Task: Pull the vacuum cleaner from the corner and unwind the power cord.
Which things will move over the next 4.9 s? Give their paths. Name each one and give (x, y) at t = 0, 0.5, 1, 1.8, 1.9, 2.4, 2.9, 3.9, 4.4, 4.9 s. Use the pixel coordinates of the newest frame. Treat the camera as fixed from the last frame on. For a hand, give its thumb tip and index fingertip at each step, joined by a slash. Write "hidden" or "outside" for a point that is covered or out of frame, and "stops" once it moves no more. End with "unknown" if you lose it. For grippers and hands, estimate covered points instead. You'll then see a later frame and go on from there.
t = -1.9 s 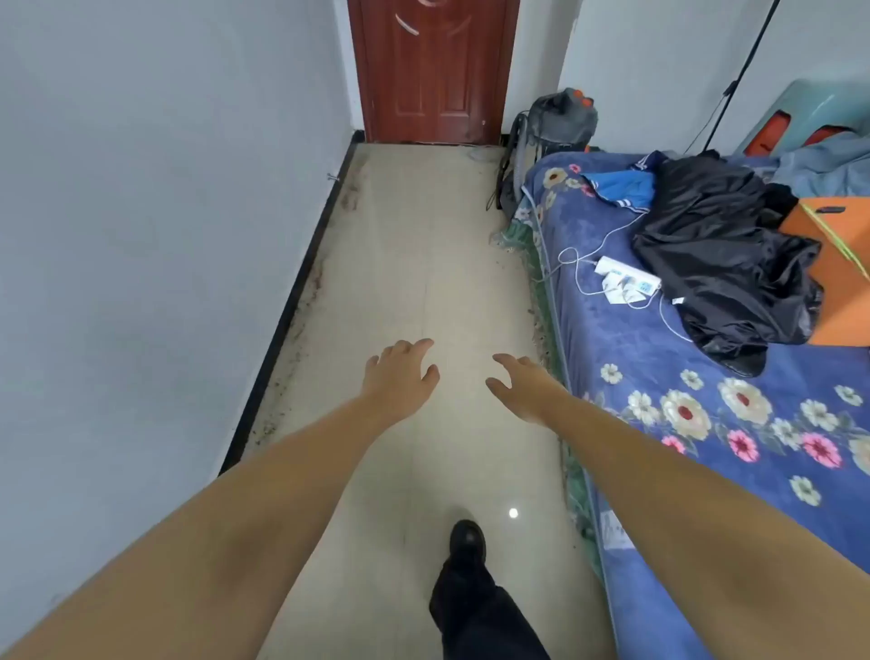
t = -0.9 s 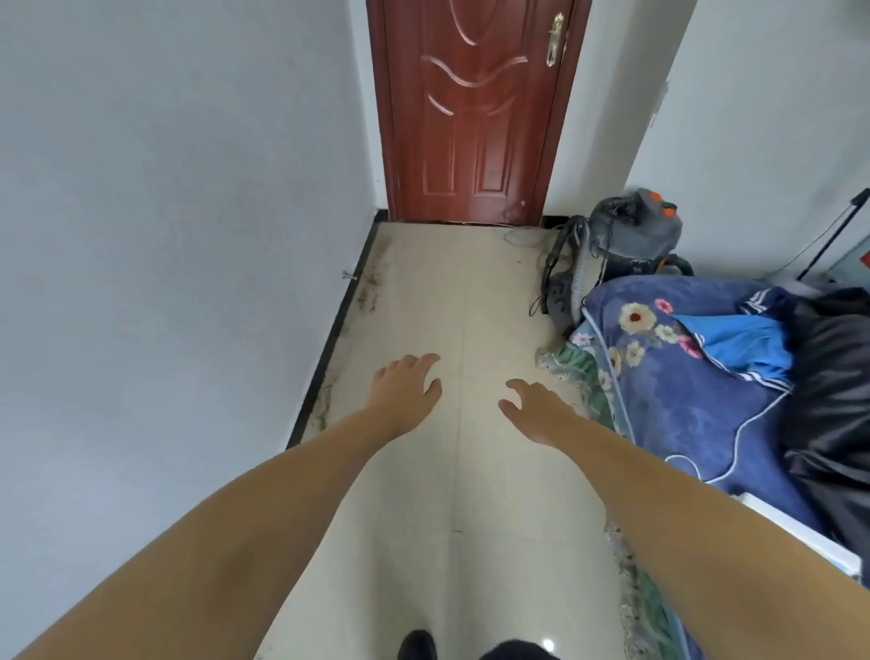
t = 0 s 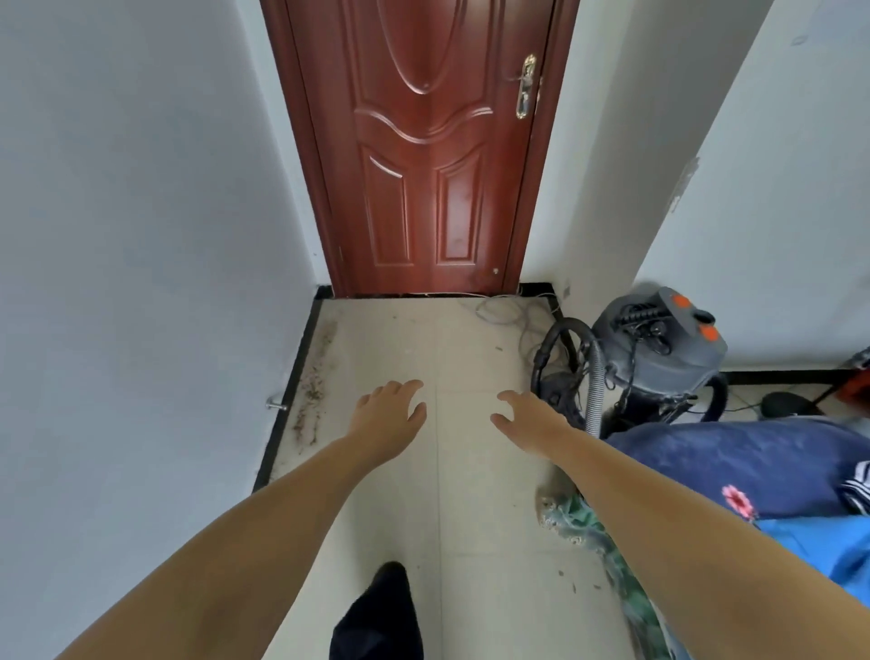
gray canister vacuum cleaner: (652, 357) (652, 357) (652, 357) (652, 361) (651, 361) (632, 361) (577, 366) (503, 419) (482, 469) (467, 557)
left hand: (422, 400)/(419, 379) (524, 276)/(530, 268) (600, 256)/(606, 255) (635, 322)/(645, 310) (635, 323)/(644, 311) (604, 324)/(613, 313) (550, 331)/(554, 319) (464, 404)/(458, 384) (446, 483)/(432, 457) (427, 613)/(408, 576)
right hand: (493, 410)/(498, 391) (578, 311)/(586, 311) (642, 290)/(650, 296) (660, 325)/(653, 337) (661, 325)/(653, 337) (635, 327)/(626, 337) (578, 332)/(573, 336) (503, 396)/(502, 405) (487, 460)/(489, 476) (474, 575)/(475, 584)

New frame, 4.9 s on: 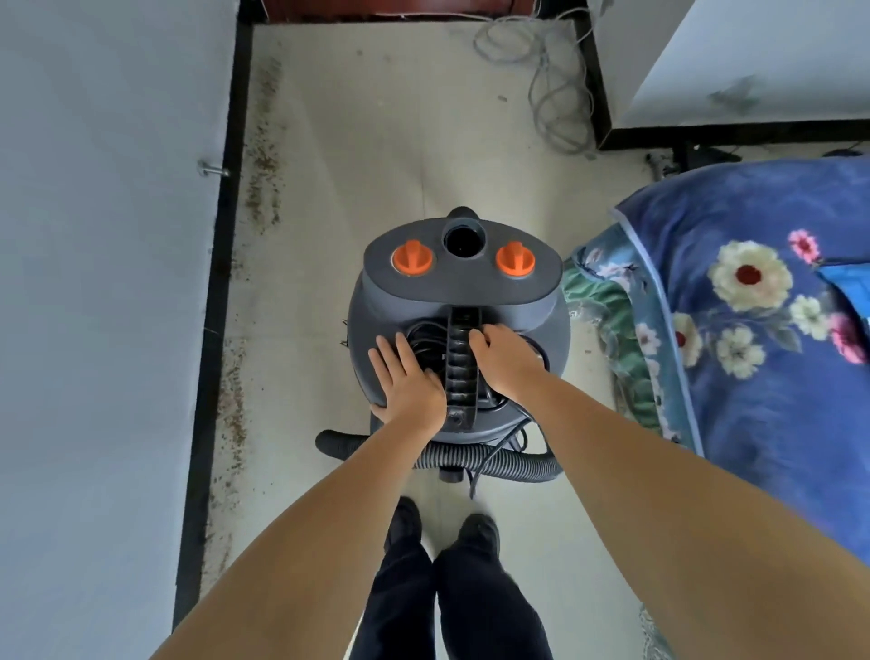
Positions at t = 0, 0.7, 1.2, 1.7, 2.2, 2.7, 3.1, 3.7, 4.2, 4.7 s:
gray canister vacuum cleaner: (461, 324) (479, 494) (486, 618) outside outside outside outside stops
black power cord with plug: (459, 365) (459, 365) (459, 365) (459, 365) outside outside outside hidden hidden hidden
left hand: (417, 370)/(392, 334) (429, 628)/(404, 569) outside outside outside outside outside unknown
right hand: (475, 328)/(475, 339) (498, 602)/(498, 596) outside outside outside outside outside unknown

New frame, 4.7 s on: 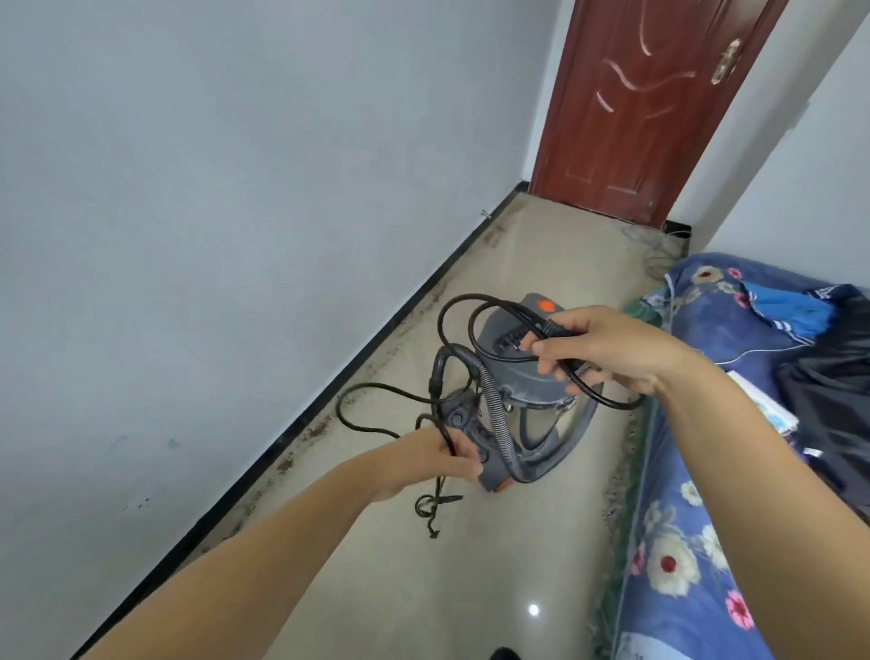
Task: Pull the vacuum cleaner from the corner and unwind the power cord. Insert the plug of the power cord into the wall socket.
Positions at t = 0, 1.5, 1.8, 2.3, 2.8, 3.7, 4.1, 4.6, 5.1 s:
black power cord with plug: (489, 361) (321, 521) (286, 524) (295, 553) (255, 553) (218, 548) (222, 545) (268, 615) (268, 615)
left hand: (482, 474)/(475, 472) (251, 589)/(266, 599) (215, 566)/(223, 577) (253, 590)/(264, 613) (233, 568)/(240, 566) (126, 535)/(98, 504) (123, 540)/(99, 506) (109, 510)/(112, 499) (179, 415)/(189, 403)
right hand: (529, 350)/(524, 351) (116, 475)/(132, 505) (123, 455)/(112, 470) (198, 501)/(194, 514) (187, 519)/(187, 531) (147, 499)/(148, 512) (144, 501)/(150, 518) (176, 462)/(176, 450) (246, 386)/(253, 371)

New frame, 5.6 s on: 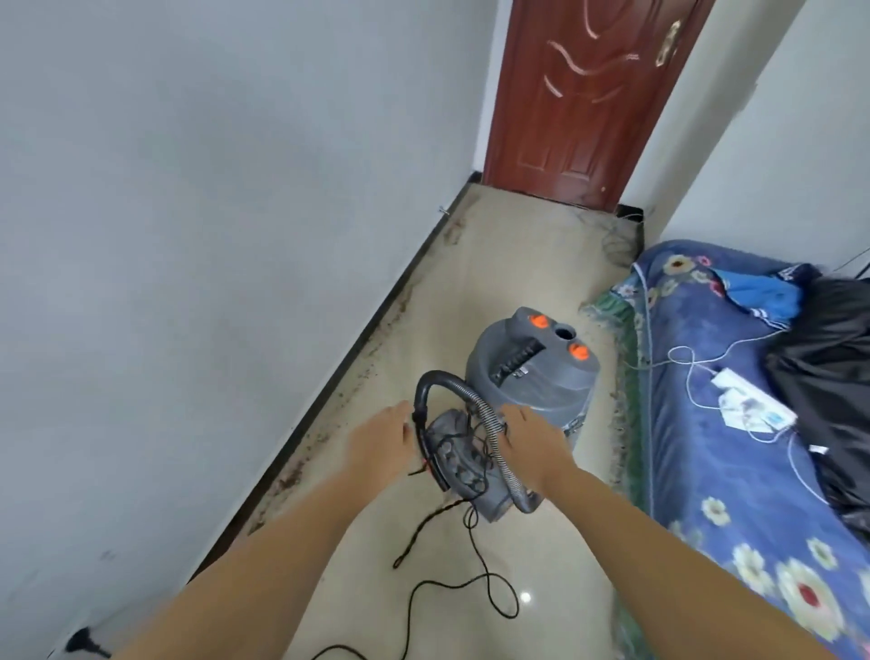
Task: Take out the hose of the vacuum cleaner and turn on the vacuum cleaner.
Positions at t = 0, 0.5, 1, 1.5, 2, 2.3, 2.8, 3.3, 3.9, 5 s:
gray canister vacuum cleaner: (530, 381) (530, 381) (530, 381) (532, 370) (507, 349) stops
ribbed vacuum hose with orange and black nozzle: (487, 422) (487, 422) (491, 416) (474, 429) (455, 335) (482, 336) (530, 322) (537, 380) (596, 415) (596, 404)
left hand: (406, 418)/(412, 403) (501, 402)/(501, 399) (479, 372)/(473, 379) (462, 368)/(458, 385) (477, 328)/(465, 332) (507, 347)/(498, 335) (457, 320)/(468, 332) (446, 300)/(450, 311) (547, 340)/(544, 348) (542, 349)/(545, 352)
right hand: (499, 427)/(500, 416) (558, 389)/(554, 381) (522, 361)/(506, 348) (517, 364)/(504, 351) (481, 336)/(471, 325) (479, 294)/(467, 307) (523, 319)/(511, 313) (634, 431)/(605, 423) (584, 325)/(573, 328) (540, 338)/(531, 337)

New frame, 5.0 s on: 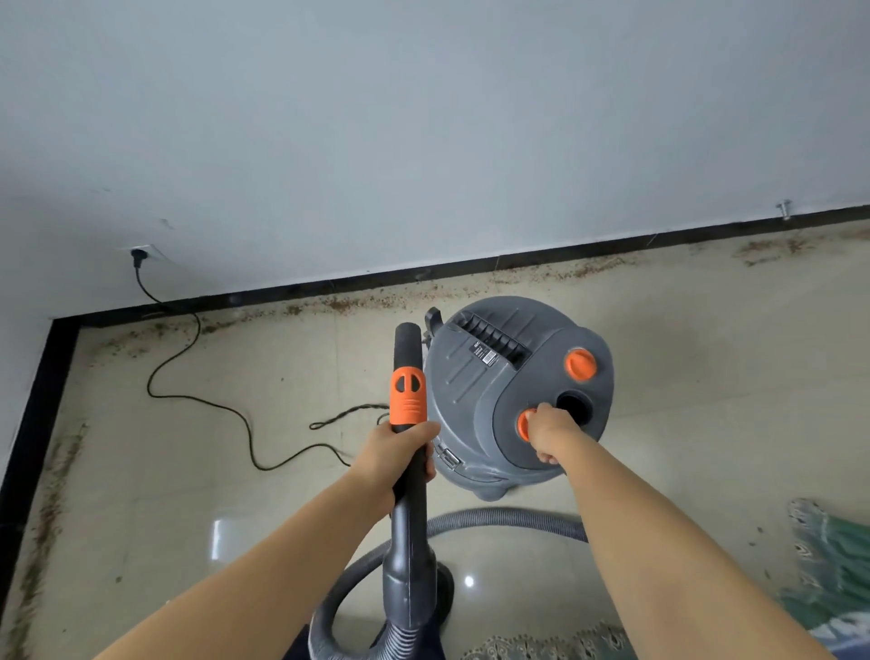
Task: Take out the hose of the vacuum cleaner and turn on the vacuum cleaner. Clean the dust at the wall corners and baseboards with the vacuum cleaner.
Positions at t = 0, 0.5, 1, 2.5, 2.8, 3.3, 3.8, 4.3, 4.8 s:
ribbed vacuum hose with orange and black nozzle: (409, 565) (261, 554) outside (39, 616) (83, 609) (89, 631) (99, 640) outside outside
left hand: (438, 434)/(426, 439) (213, 350)/(248, 380) outside (71, 595)/(71, 599) (107, 587)/(107, 592) (104, 611)/(107, 614) (104, 613)/(115, 605) (73, 656)/(80, 655) outside
right hand: (536, 433)/(540, 422) (284, 418)/(294, 439) outside outside (39, 640)/(41, 633) outside/(57, 653) outside outside outside

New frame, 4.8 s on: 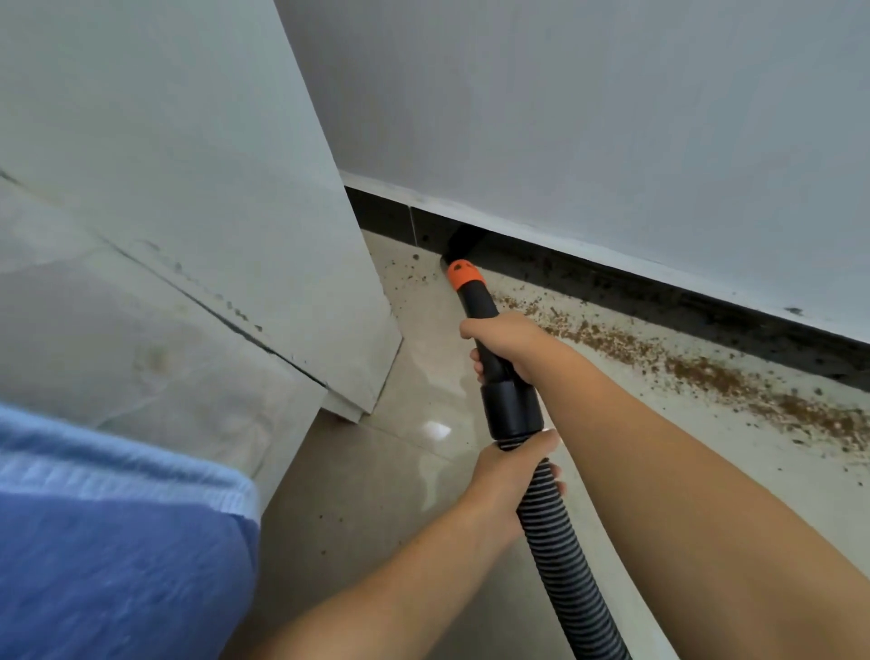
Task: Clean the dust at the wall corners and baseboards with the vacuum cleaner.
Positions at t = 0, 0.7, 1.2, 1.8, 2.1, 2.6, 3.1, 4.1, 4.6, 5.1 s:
ribbed vacuum hose with orange and black nozzle: (511, 410) (521, 421) (528, 401) (479, 381) (530, 444) (577, 573) (573, 535) (555, 481) (617, 514) (577, 466)
left hand: (564, 442)/(554, 446) (591, 446)/(589, 445) (582, 430)/(576, 434) (532, 406)/(525, 412) (576, 485)/(568, 488) (634, 639)/(622, 636) (644, 601)/(629, 602) (611, 540)/(596, 539) (659, 587)/(642, 583) (620, 525)/(604, 525)
right hand: (461, 337)/(473, 337) (443, 367)/(451, 364) (465, 336)/(475, 334) (423, 321)/(432, 319) (483, 362)/(493, 363) (538, 457)/(547, 461) (514, 434)/(528, 436) (510, 391)/(520, 391) (605, 417)/(613, 420) (545, 379)/(554, 379)

